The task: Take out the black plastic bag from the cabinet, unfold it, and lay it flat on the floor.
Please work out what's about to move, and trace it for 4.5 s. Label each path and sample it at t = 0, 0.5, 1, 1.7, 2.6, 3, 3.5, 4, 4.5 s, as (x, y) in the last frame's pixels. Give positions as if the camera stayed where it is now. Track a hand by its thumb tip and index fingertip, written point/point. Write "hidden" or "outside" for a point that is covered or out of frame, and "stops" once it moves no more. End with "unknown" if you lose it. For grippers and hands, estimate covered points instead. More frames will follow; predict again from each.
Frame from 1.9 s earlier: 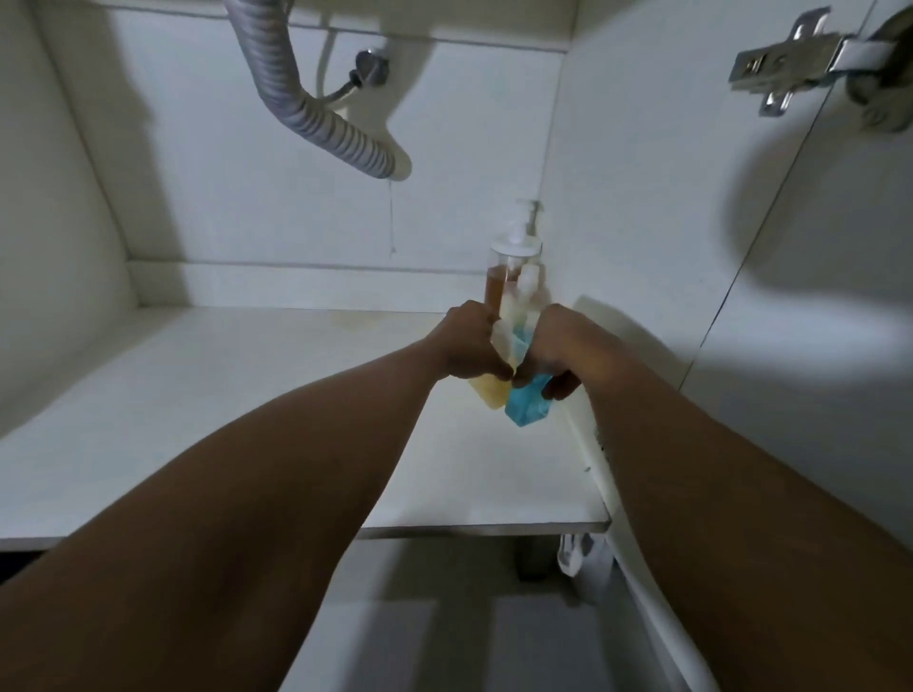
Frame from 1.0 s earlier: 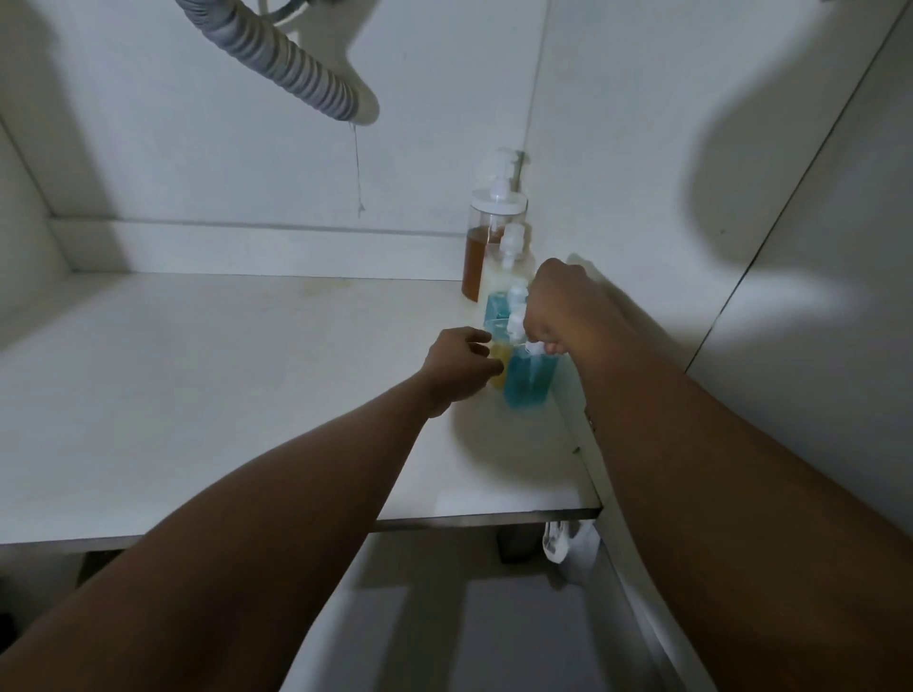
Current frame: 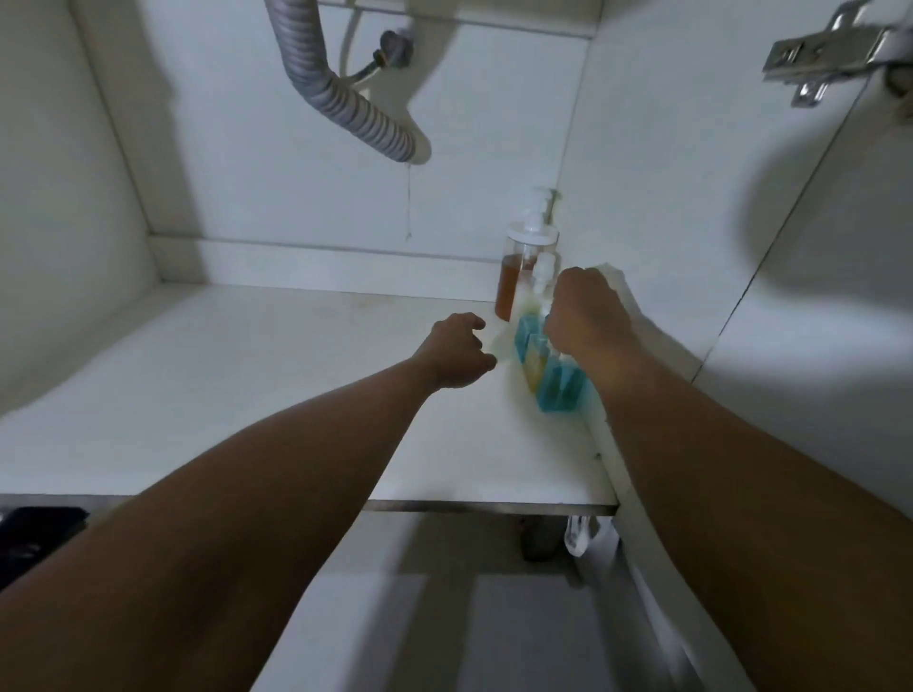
green and yellow sponge: hidden outside outside (119, 622) (398, 330) (431, 303) (445, 302) stops
pink sponge: hidden outside outside (210, 561) (475, 348) (479, 326) (477, 297) stops
left hand: (493, 359)/(479, 325) (228, 436)/(227, 435) outside (163, 653)/(106, 612) (398, 351)/(384, 337) (437, 326)/(434, 320) (452, 320)/(454, 301) (441, 311)/(443, 308) (424, 325)/(425, 296)
right hand: (558, 311)/(562, 300) (294, 396)/(284, 391) outside (222, 581)/(183, 530) (461, 348)/(482, 344) (468, 335)/(486, 328) (470, 299)/(474, 290) (480, 320)/(482, 298) (476, 311)/(476, 305)

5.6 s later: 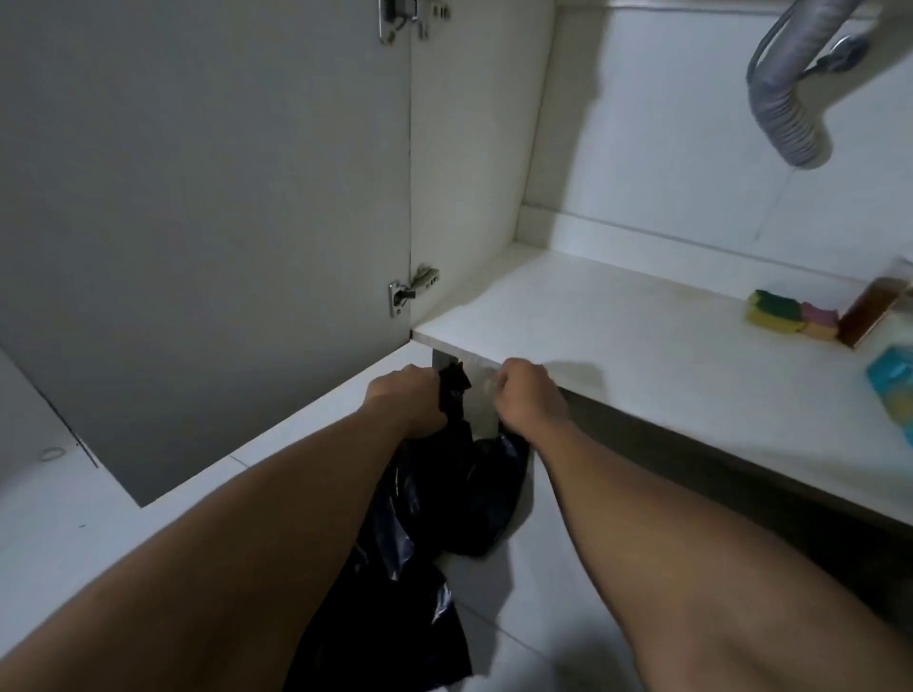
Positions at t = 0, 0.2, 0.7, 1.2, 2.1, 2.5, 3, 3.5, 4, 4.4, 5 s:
black plastic bag: (454, 492) (441, 511) (459, 502) (487, 451) (676, 685) outside outside outside outside outside outside
bunch of crumpled black plastic bags: (385, 606) (379, 623) (363, 619) (340, 588) (312, 554) stops
left hand: (445, 418)/(431, 397) (421, 439)/(405, 420) (419, 433)/(416, 419) (436, 351)/(435, 340) (588, 563)/(568, 554) (595, 595)/(561, 558) outside outside outside/(604, 647) outside/(595, 586) outside/(617, 632)
right hand: (506, 386)/(499, 389) (475, 462)/(477, 469) (479, 478)/(495, 477) (577, 406)/(568, 388) outside outside outside outside outside outside outside

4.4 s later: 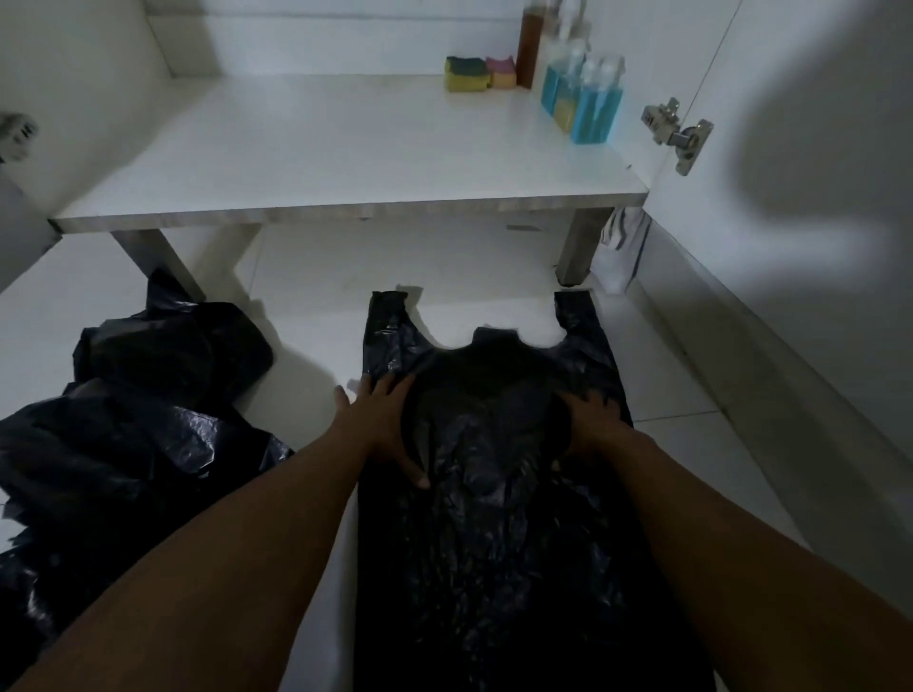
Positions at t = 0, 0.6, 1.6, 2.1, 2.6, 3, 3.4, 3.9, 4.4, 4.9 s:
black plastic bag: (492, 507) (502, 516) (524, 502) (522, 499) (537, 458) stops
black plastic bag: (157, 449) (157, 449) (157, 449) (157, 449) (226, 499) (180, 472) (158, 448) (135, 461) (127, 425) (129, 451)
bunch of crumpled black plastic bags: (78, 492) (78, 492) (78, 492) (78, 492) (78, 492) (108, 598) (52, 579) (41, 592) stops
left hand: (427, 483)/(411, 371) (438, 504)/(435, 390) outside/(465, 510) (441, 677)/(465, 491) (193, 436)/(143, 396) (5, 509)/outside outside (102, 440)/(101, 436) outside (63, 309)/(24, 294)
right hand: (547, 466)/(559, 384) (544, 481)/(551, 396) (659, 657)/(613, 495) (606, 615)/(596, 478) (291, 464)/(307, 426) (189, 402)/(200, 415) (189, 387)/(192, 392) (129, 325)/(138, 358) (158, 367)/(172, 367) (146, 371)/(119, 378)

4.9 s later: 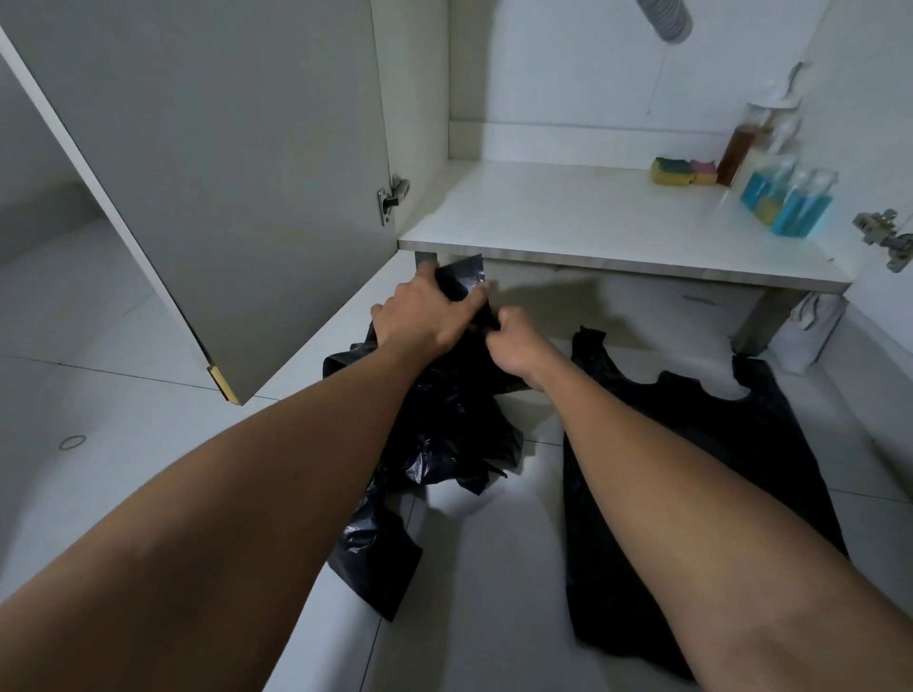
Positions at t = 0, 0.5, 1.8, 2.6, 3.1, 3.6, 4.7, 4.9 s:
black plastic bag: (456, 378) (485, 333) (724, 521) (695, 508) (698, 515) (718, 536) (714, 494) (708, 500)
left hand: (483, 285)/(445, 276) (445, 226)/(440, 233) (653, 497)/(629, 488) (608, 500)/(552, 450) (628, 490)/(631, 429) (651, 456)/(607, 421) (615, 370)/(610, 362) (612, 374)/(597, 355)
right hand: (481, 332)/(468, 333) (570, 317)/(561, 322) (752, 520)/(772, 518) (710, 581)/(725, 515) (711, 519)/(735, 490) (735, 483)/(765, 470) (757, 414)/(776, 424) (749, 416)/(792, 414)

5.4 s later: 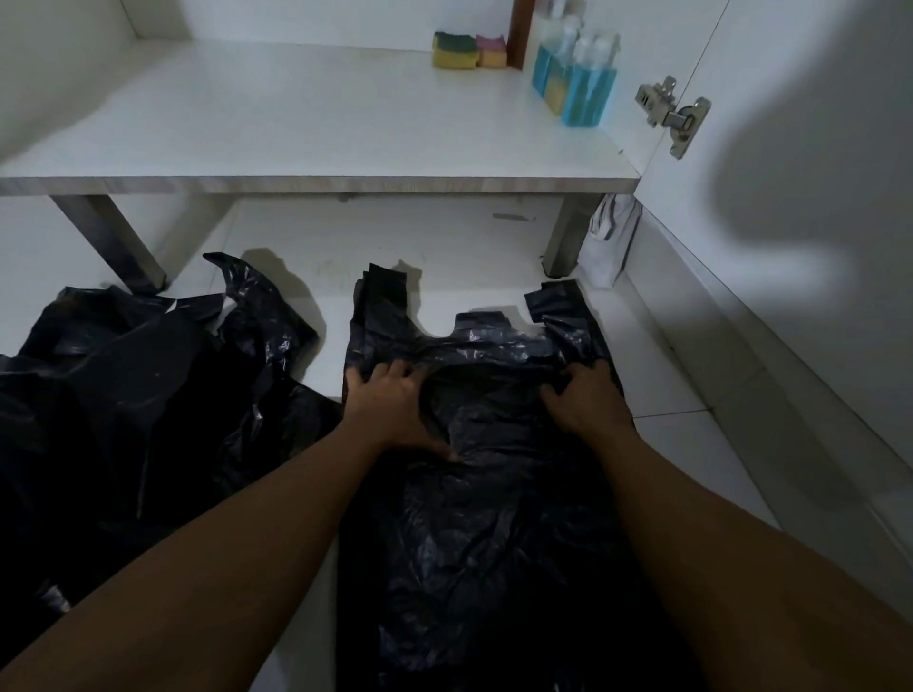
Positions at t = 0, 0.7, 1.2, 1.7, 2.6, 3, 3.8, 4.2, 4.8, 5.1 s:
black plastic bag: (499, 514) (504, 527) (504, 544) outside outside outside outside outside hidden hidden
black plastic bag: (178, 399) (178, 399) (178, 399) (243, 453) (168, 329) (192, 318) (482, 434) (493, 512) (493, 516) (486, 515)
left hand: (460, 457)/(428, 365) (463, 466)/(434, 376) (446, 460)/(417, 376) (228, 454)/(181, 410) outside outside (369, 470)/(350, 438) (389, 515)/(366, 506) (408, 502)/(350, 462) (431, 610)/(416, 484)
right hand: (539, 387)/(561, 382) (545, 383)/(554, 372) (537, 403)/(552, 409) (263, 458)/(318, 454) (174, 317)/(196, 306) (250, 236)/(253, 220) (634, 486)/(639, 512) (717, 613)/(733, 638) (651, 532)/(669, 490) (559, 586)/(581, 485)

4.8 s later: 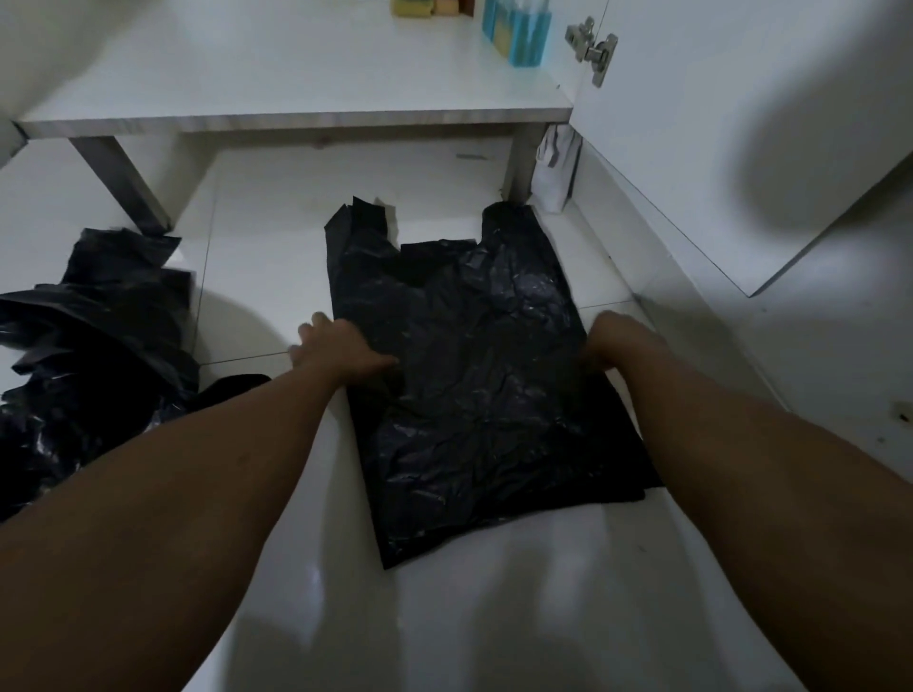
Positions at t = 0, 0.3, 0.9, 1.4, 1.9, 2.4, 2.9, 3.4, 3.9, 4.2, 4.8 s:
black plastic bag: (471, 385) (465, 388) (471, 395) (470, 373) (469, 371) (472, 376) (476, 375) (472, 370) (454, 361) (454, 350) (460, 320)
left hand: (405, 363)/(356, 346) (428, 435)/(409, 361) (423, 344)/(397, 276) (408, 349)/(403, 273) (409, 351)/(403, 273) (393, 268)/(351, 247) (371, 275)/(361, 279) (381, 261)/(370, 266) (360, 218)/(348, 225) (344, 219)/(345, 210) (330, 211)/(317, 183)
right hand: (583, 369)/(598, 344) (520, 417)/(536, 354) (499, 306)/(521, 280) (522, 261)/(548, 249) (497, 245)/(515, 240) (534, 257)/(554, 261) (537, 273)/(547, 275) (532, 254)/(536, 260) (524, 232)/(517, 224) (532, 225)/(522, 210) (541, 193)/(551, 185)

